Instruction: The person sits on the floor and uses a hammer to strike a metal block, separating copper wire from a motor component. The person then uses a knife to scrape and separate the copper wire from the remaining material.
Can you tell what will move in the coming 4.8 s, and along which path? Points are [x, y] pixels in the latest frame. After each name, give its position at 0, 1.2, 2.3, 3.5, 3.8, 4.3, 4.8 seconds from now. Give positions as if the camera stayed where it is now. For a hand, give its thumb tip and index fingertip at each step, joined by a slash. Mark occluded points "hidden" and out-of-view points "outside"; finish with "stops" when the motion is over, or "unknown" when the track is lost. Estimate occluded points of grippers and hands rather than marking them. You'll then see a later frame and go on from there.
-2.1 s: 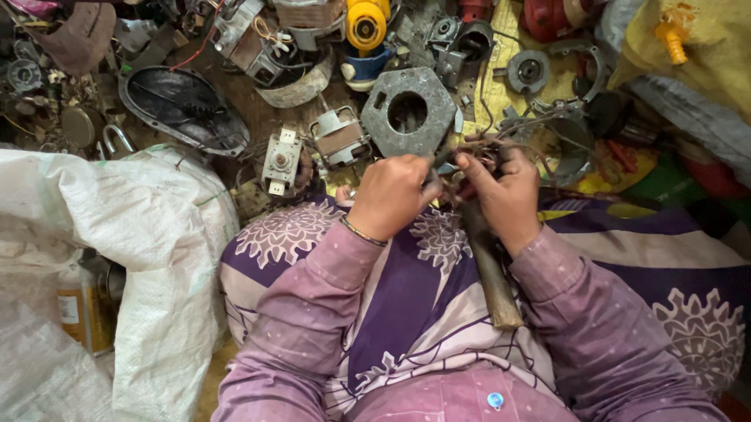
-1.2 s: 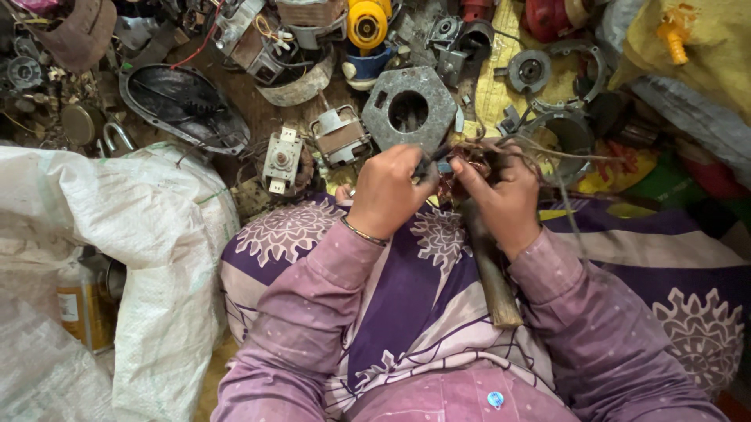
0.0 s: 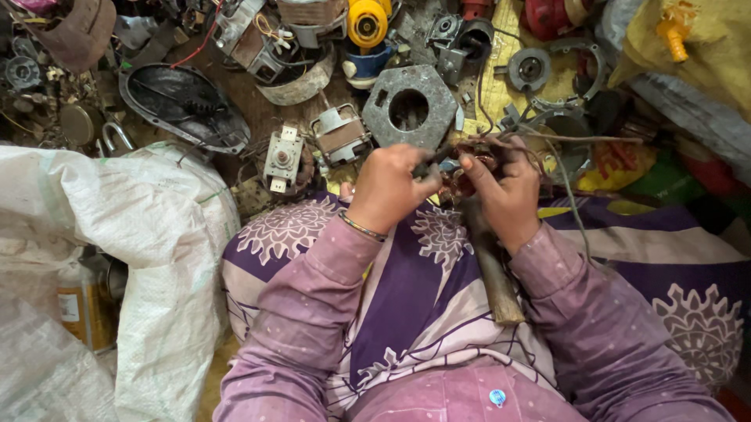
motor component with copper winding and loose wires: [469, 159] [471, 160] [466, 168] [459, 166] [455, 173] [462, 155] [456, 161]
left hand: [433, 172]/[432, 155] [436, 160]/[430, 139] [424, 152]/[421, 139] [432, 154]/[426, 143] [426, 157]/[419, 145] [426, 149]/[419, 135] [431, 151]/[424, 139]
right hand: [466, 159]/[477, 143] [474, 159]/[469, 144] [459, 172]/[454, 166] [446, 187]/[465, 172] [440, 195]/[465, 175] [467, 178]/[472, 160] [453, 193]/[472, 168]

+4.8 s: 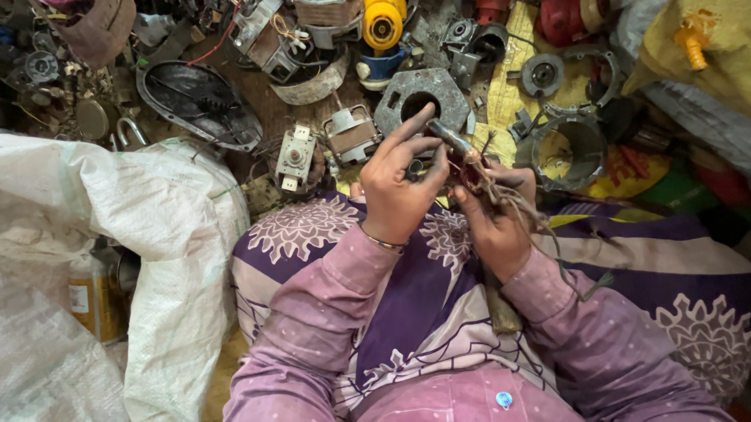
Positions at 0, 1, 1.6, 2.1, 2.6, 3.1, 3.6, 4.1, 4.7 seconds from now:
motor component with copper winding and loose wires: [467, 162] [474, 158] [491, 171] [481, 174] [474, 174] [483, 176] [481, 176] [478, 174] [492, 176]
left hand: [443, 151]/[437, 139] [409, 138]/[409, 118] [451, 188]/[456, 173] [448, 193]/[449, 174] [451, 183]/[448, 168] [452, 185]/[458, 174] [449, 190]/[458, 177] [456, 191]/[453, 173] [452, 185]/[461, 178]
right hand: [462, 194]/[483, 170] [501, 173]/[504, 138] [519, 162]/[499, 144] [502, 168]/[493, 148] [486, 168]/[483, 158] [511, 165]/[501, 148] [510, 167]/[502, 148] [496, 170]/[496, 159] [530, 158]/[515, 153]

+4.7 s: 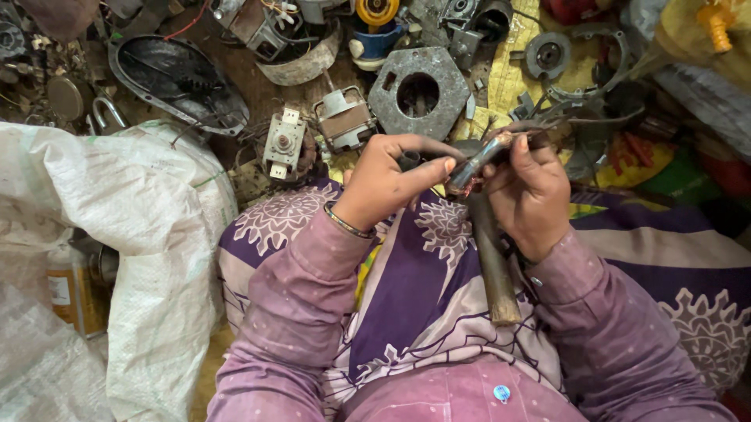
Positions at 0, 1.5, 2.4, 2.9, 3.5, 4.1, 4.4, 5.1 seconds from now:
motor component with copper winding and loose wires: [486, 159] [304, 69] [423, 116] [422, 112] [424, 106] [422, 108] [423, 108] [428, 96]
hammer with wooden handle: [489, 244] [481, 231] [489, 206] [486, 177] [487, 174] [481, 178] [526, 202] [475, 199]
left hand: [445, 168]/[454, 161] [296, 58]/[310, 48] [421, 144]/[413, 92] [424, 142]/[409, 83] [420, 143]/[407, 80] [419, 140]/[406, 81] [418, 143]/[406, 86] [433, 138]/[413, 68]
right hand: [526, 140]/[510, 135] [455, 170]/[479, 148] [468, 176]/[475, 150] [456, 162]/[484, 93] [456, 164]/[482, 87] [451, 166]/[476, 96] [477, 183]/[535, 104] [465, 195]/[475, 186]

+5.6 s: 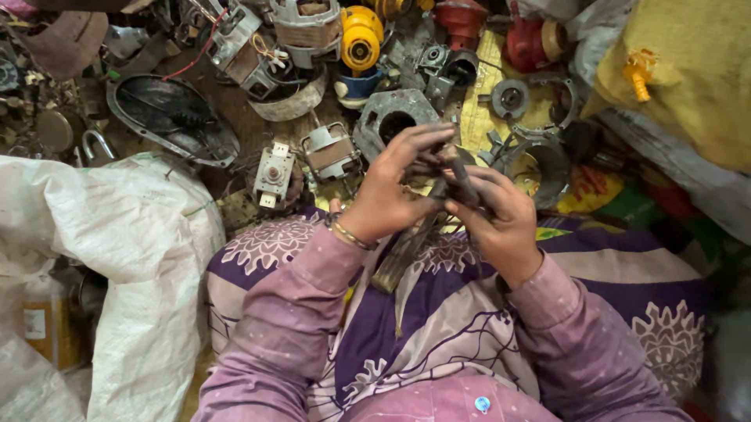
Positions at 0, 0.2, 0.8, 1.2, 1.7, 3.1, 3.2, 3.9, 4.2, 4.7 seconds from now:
motor component with copper winding and loose wires: [452, 171] [501, 174] [460, 198] [465, 192] [463, 171] [465, 171] [463, 170] [457, 178] [461, 182] [462, 194]
left hand: [443, 198]/[444, 134] [432, 177]/[427, 134] [436, 186]/[441, 158] [434, 184]/[435, 158] [435, 192]/[439, 155] [431, 177]/[427, 161] [429, 175]/[424, 153] [429, 170]/[422, 151] [424, 168]/[418, 158] [440, 194]/[445, 166]
right hand: [448, 206]/[453, 177] [495, 184]/[503, 170] [476, 206]/[460, 189] [470, 211]/[466, 184] [479, 197]/[479, 178] [485, 181]/[467, 186] [484, 183]/[467, 188] [471, 191]/[457, 184] [463, 207]/[467, 159] [447, 220]/[454, 180]

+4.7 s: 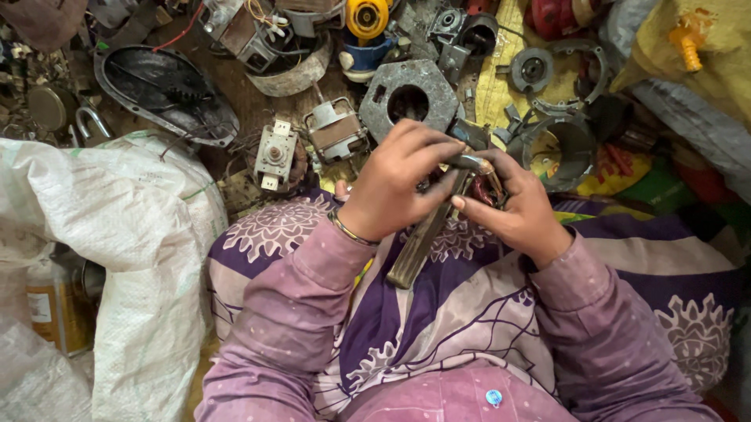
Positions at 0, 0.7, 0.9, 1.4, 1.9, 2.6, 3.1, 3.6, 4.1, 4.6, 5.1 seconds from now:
left hand: [453, 176]/[460, 146] [439, 188]/[448, 160] [438, 190]/[444, 165] [436, 163]/[446, 152] [441, 168]/[452, 154] [446, 168]/[448, 140] [433, 180]/[442, 161] [437, 183]/[438, 160] [450, 180]/[432, 172] [452, 178]/[435, 173] [423, 147]/[424, 133]
right hand: [458, 203]/[467, 161] [455, 192]/[466, 159] [455, 191]/[463, 157] [474, 183]/[477, 151] [470, 185]/[471, 152] [481, 166]/[484, 145] [475, 172]/[483, 144] [468, 172]/[477, 144] [461, 172]/[473, 143] [462, 171]/[474, 144] [470, 166]/[484, 138]

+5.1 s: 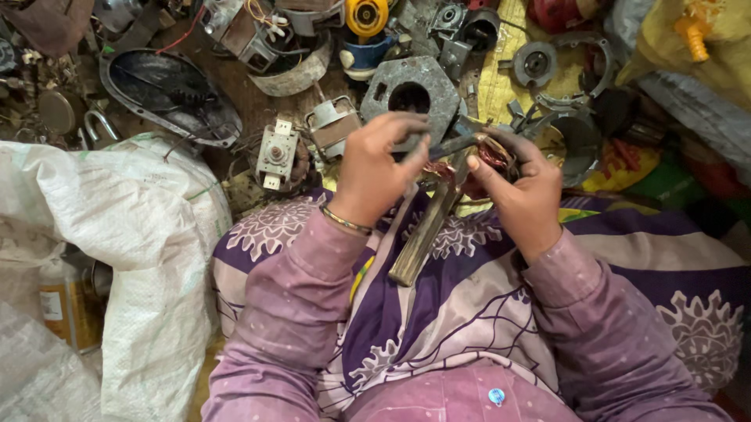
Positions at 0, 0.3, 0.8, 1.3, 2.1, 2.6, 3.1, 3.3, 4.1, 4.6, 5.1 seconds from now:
left hand: [423, 141]/[423, 128] [444, 159]/[441, 146] [442, 150]/[437, 140] [438, 155]/[431, 145] [441, 150]/[439, 131] [443, 150]/[438, 133] [433, 130]/[429, 111] [416, 128]/[419, 105] [438, 155]/[436, 144] [432, 144]/[429, 131] [435, 156]/[438, 137]
right hand: [471, 159]/[485, 131] [476, 161]/[488, 131] [466, 173]/[476, 133] [468, 173]/[472, 138] [461, 178]/[474, 135] [459, 181]/[473, 138] [461, 180]/[473, 139] [471, 173]/[476, 136] [467, 180]/[474, 142] [469, 181]/[471, 143] [485, 172]/[477, 140]

